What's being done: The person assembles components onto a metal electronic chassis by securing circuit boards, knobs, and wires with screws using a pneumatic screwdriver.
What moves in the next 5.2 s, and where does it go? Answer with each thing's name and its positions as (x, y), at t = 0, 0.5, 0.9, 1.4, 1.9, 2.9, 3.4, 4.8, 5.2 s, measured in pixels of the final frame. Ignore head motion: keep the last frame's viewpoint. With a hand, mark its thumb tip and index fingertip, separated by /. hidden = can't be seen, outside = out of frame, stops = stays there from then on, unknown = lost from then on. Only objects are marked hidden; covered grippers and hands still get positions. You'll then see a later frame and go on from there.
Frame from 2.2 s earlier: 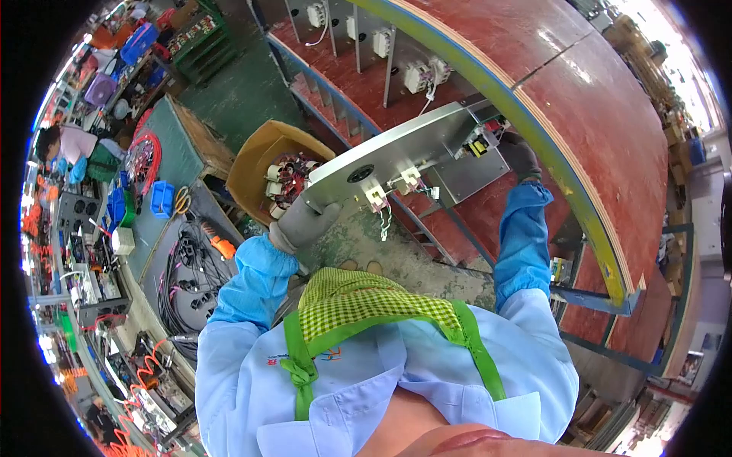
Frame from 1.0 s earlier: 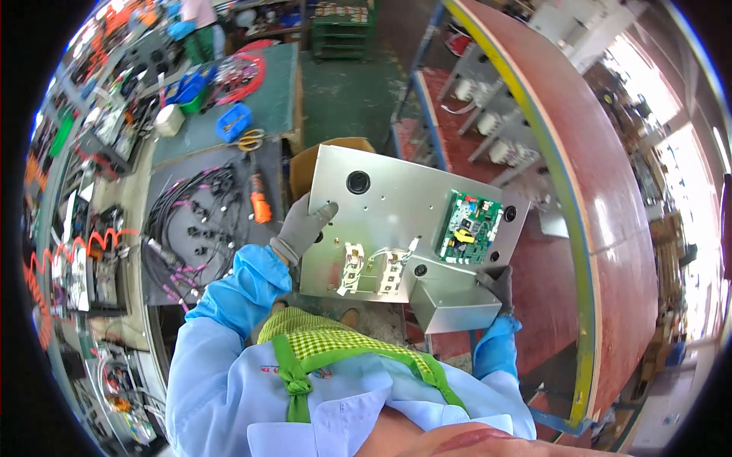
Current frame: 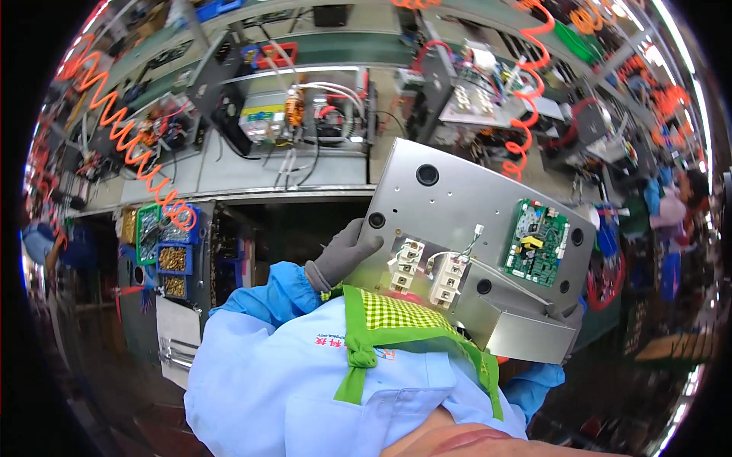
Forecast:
silver metal mounting plate with green circuit board: (475, 242) (447, 54) (347, 3) (300, 81) (296, 76) (280, 68) (267, 64) (262, 58) (263, 58)
black cable with white connector: hidden hidden hidden hidden hidden hidden (248, 57) (252, 79) (248, 76)
left hand: (377, 241)/(377, 226) (343, 61)/(341, 53) (280, 29)/(273, 28) (237, 119)/(229, 124) (231, 94)/(223, 97) (243, 76)/(224, 64) (242, 76)/(227, 69) (251, 66)/(238, 59) (251, 65)/(240, 57)
right hand: (552, 305)/(569, 301) (579, 127)/(622, 137) (435, 10)/(480, 11) (390, 81)/(411, 72) (379, 92)/(398, 87) (275, 38)/(274, 30) (254, 50)/(251, 58) (248, 65)/(243, 76) (261, 71)/(250, 78)

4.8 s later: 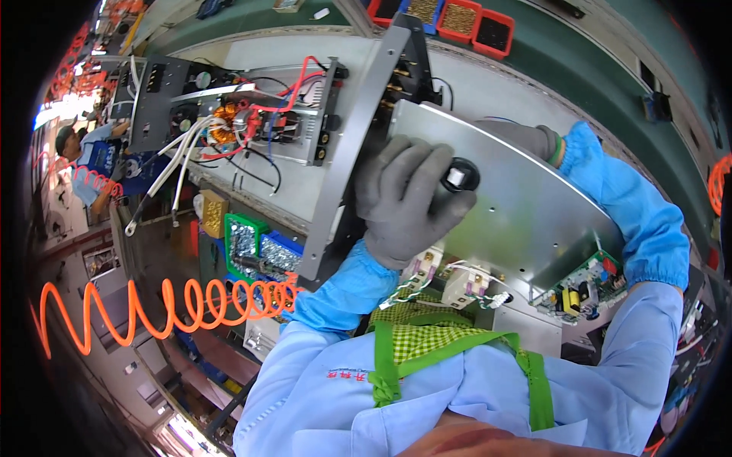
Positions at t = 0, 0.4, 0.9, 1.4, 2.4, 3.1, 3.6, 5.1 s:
silver metal mounting plate with green circuit board: (509, 217) (510, 215) (508, 215) (496, 216) (500, 203) (499, 236) (500, 223) (519, 237)
black cable with white connector: (456, 177) (454, 187) (420, 200) (415, 218) (438, 231) (445, 205) (418, 209) (421, 176)
black cable with white connector: hidden hidden hidden (441, 135) hidden (449, 46) (467, 84) (445, 159)
left hand: (473, 194)/(446, 153) (474, 193)/(449, 145) (436, 211)/(437, 200) (418, 229)/(422, 223) (443, 233)/(443, 218) (455, 209)/(452, 200) (434, 197)/(431, 178) (466, 146)/(471, 144)
right hand: (456, 137)/(434, 137) (478, 160)/(446, 138) (496, 95)/(495, 71) (441, 152)/(440, 129) (453, 142)/(449, 138) (578, 21)/(526, 10) (469, 129)/(457, 126) (536, 165)/(558, 118)

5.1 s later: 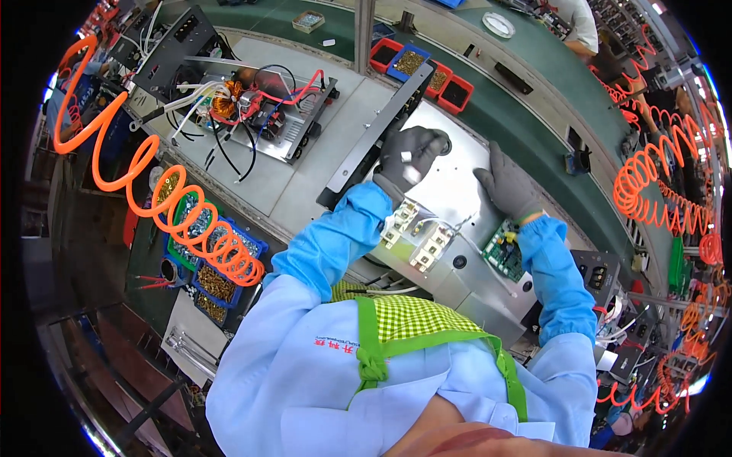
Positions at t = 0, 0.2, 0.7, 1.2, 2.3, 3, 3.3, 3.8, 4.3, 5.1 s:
silver metal mounting plate with green circuit board: (467, 217) (469, 208) (463, 205) (472, 213) (489, 225) (485, 224) (483, 222) (486, 223) (485, 224) (479, 222)
black cable with white connector: (409, 155) (422, 121) (435, 188) stops
black cable with white connector: (432, 142) (434, 121) (455, 209) stops
thick white cable with ring terminal: hidden (405, 290) (405, 290) (405, 290) (454, 293) (467, 268) (496, 204) (495, 196) (489, 183) (493, 207)
left hand: (442, 141)/(443, 143) (452, 140)/(449, 137) (411, 215)/(408, 201) (425, 237)/(442, 256) (472, 220)/(470, 248) (472, 221)/(467, 243) (466, 219)/(462, 246) (471, 226)/(463, 255) (461, 231)/(441, 262) (460, 226)/(432, 260)
right hand: (479, 171)/(496, 144) (467, 165)/(482, 156) (467, 162)/(481, 153) (490, 144)/(494, 126) (439, 301)/(441, 294) (468, 259)/(473, 253) (466, 264)/(474, 255) (467, 244)/(471, 236) (451, 241)/(457, 231) (421, 264)/(424, 257)

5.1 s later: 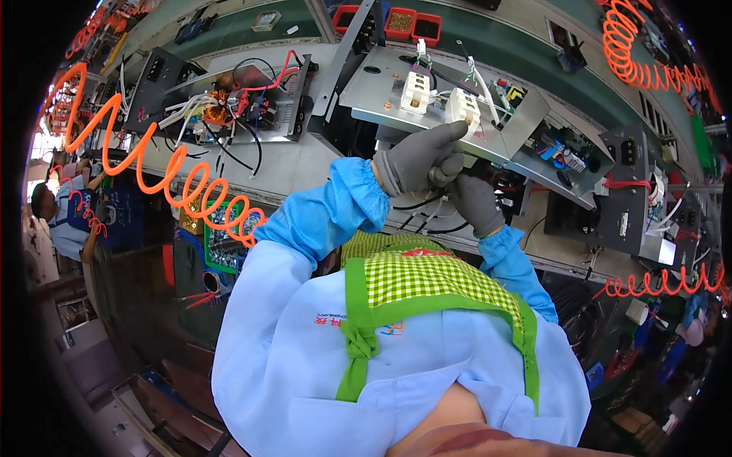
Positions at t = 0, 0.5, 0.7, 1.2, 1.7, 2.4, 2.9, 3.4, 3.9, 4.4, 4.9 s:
silver metal mounting plate with green circuit board: (476, 109) (475, 108) (476, 109) (480, 109) (477, 106) (477, 105) (477, 104) (467, 115) (460, 115) stops
thick white cable with ring terminal: hidden (453, 186) (457, 179) hidden hidden (499, 106) (489, 97) (489, 111) stops
pair of long black cables with white connectors: (353, 174) (353, 174) (353, 174) (353, 174) (353, 174) (353, 174) (353, 174) (353, 174) (353, 174) (375, 181) (380, 212)
left hand: (459, 119)/(444, 160) (468, 115)/(446, 161) (469, 118)/(450, 162) (462, 123)/(447, 163) (463, 123)/(451, 163) (464, 120)/(447, 161) (460, 132)/(464, 162) (436, 171)/(441, 179) (430, 167)/(443, 177) (370, 170)/(363, 175) (390, 261)/(390, 246)
right hand: (445, 185)/(446, 178) (453, 221)/(444, 213) (474, 196)/(475, 178) (475, 173)/(474, 184) (490, 165)/(492, 156) (482, 163)/(487, 151) (471, 166)/(482, 153) (473, 179)/(484, 165) (464, 202)/(471, 186) (417, 232)/(407, 222) (362, 205)/(361, 219)

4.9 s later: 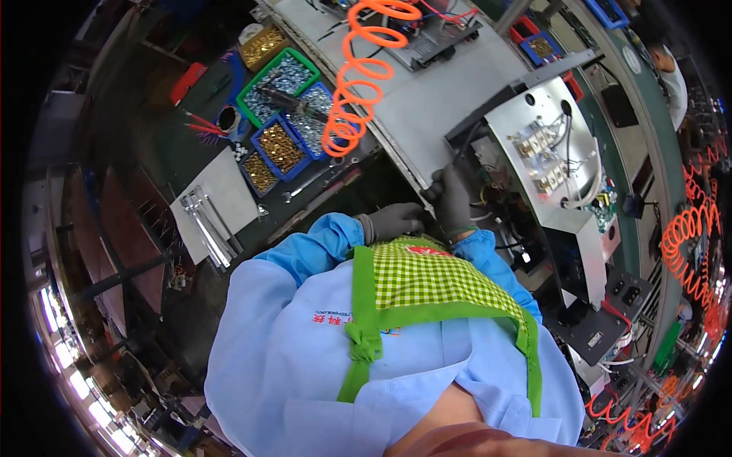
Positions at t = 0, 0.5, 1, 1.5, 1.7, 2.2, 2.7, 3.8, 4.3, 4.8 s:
pair of long black cables with white connectors: (446, 183) (451, 186) (513, 191) (525, 128) (468, 163) (470, 165) (528, 123) (514, 130) (512, 130) (520, 125)
left hand: (421, 227)/(425, 215) (413, 200)/(434, 175) (508, 197)/(510, 193) (530, 136)/(532, 140) (471, 127)/(476, 129) (475, 127)/(487, 126) (524, 126)/(527, 119) (519, 124)/(523, 121) (520, 131)/(522, 123) (530, 130)/(527, 96)
right hand: (445, 165)/(431, 175) (438, 204)/(440, 199) (515, 205)/(524, 202) (547, 132)/(561, 123) (603, 83)/(602, 77) (571, 100)/(569, 105) (579, 107)/(575, 103) (575, 112)/(569, 110) (573, 113)/(567, 111) (574, 114)/(572, 104)

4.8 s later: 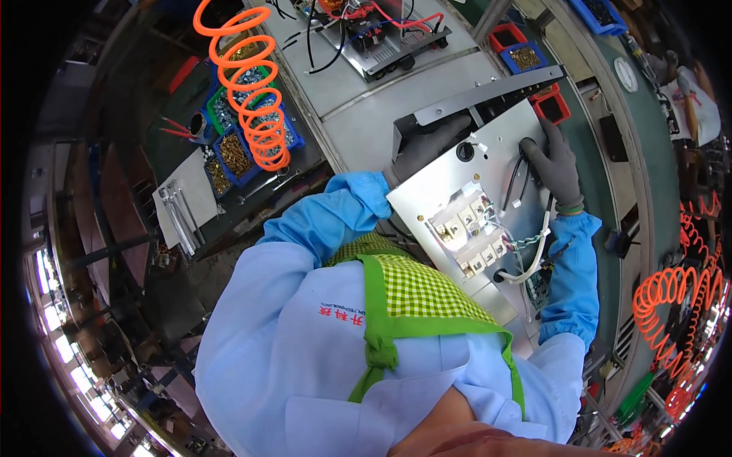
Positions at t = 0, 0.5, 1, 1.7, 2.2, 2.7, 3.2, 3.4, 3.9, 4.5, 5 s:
silver metal mounting plate with green circuit board: (503, 234) (504, 234) (508, 230) (496, 216) (498, 217) (499, 220) (508, 217) (504, 213) (500, 210) (505, 215) (505, 215)
pair of long black cables with white connectors: (472, 149) (470, 145) (557, 176) (536, 186) (543, 156) (498, 197) stops
left hand: (464, 158)/(467, 118) (465, 158)/(474, 115) (415, 193)/(427, 156) (432, 149)/(445, 159) (435, 155)/(447, 166) (424, 150)/(438, 164) (420, 146)/(438, 162) (409, 149)/(411, 162) (411, 137)/(403, 125) (388, 226)/(394, 213) (410, 251)/(415, 239)
right hand: (528, 143)/(534, 129) (479, 153)/(481, 140) (686, 193)/(675, 192) (622, 275)/(617, 273) (699, 166)/(663, 167) (581, 337)/(587, 321) (531, 324)/(532, 326) (535, 314)/(528, 308) (535, 312)/(530, 300) (427, 310)/(439, 304) (447, 307)/(452, 298)

